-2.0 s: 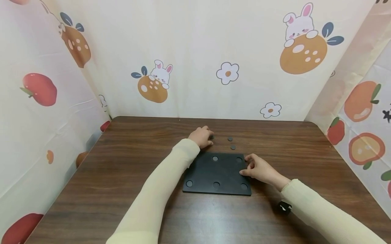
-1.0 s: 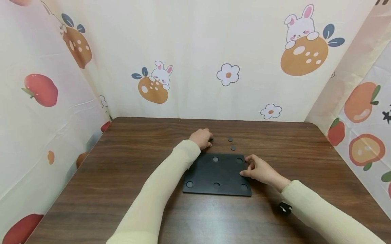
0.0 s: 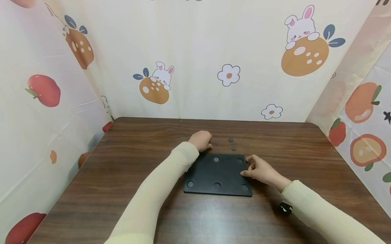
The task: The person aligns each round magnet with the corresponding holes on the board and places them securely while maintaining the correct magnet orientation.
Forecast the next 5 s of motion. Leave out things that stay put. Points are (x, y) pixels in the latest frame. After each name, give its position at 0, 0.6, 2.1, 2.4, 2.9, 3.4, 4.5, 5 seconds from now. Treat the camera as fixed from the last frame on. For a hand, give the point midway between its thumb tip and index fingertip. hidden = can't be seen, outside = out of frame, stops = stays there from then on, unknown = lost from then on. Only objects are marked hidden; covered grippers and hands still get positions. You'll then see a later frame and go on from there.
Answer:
small round dark magnet: hidden (213, 144) (218, 169) (218, 175) (218, 182) (219, 184) stops
left hand: (211, 148) (213, 151) (218, 173) (217, 179) (219, 185) (220, 188) (220, 188) (217, 182)

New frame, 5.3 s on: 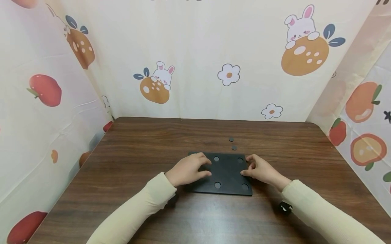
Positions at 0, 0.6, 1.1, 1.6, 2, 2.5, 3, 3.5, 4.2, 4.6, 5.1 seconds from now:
left hand: (212, 171) (195, 159) (188, 163) (190, 168) stops
right hand: (244, 168) (244, 168) (244, 168) (244, 167) (244, 167) (244, 167) (245, 154) (240, 142) (234, 144) (234, 147) (234, 148)

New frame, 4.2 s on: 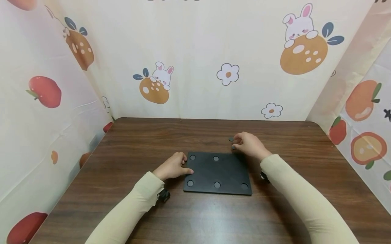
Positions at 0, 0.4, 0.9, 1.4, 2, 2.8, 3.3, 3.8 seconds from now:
small round dark magnet: (233, 148) (233, 147) (234, 147) (234, 147) (235, 147) (238, 150) (239, 154) (239, 157)
right hand: (234, 144) (233, 146) (234, 147) (235, 150) (237, 149) (240, 152) (241, 157) (242, 159)

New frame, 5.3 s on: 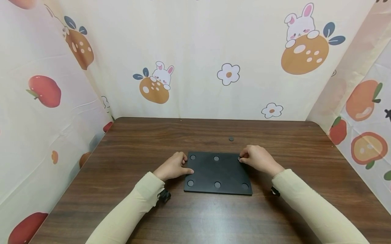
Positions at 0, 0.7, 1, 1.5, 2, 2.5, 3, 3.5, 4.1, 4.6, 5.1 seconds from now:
right hand: (241, 160) (241, 159) (240, 153) (238, 141) (232, 135) (232, 135) (232, 138) (233, 139) stops

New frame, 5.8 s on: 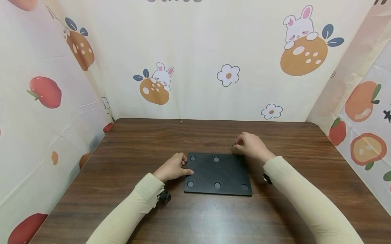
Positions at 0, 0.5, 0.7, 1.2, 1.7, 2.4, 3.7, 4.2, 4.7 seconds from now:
small round dark magnet: (235, 145) (236, 151) (236, 153) (237, 158) (239, 164) (242, 175) (245, 185) stops
right hand: (237, 146) (238, 153) (238, 155) (239, 161) (241, 168) (245, 178) (246, 189) stops

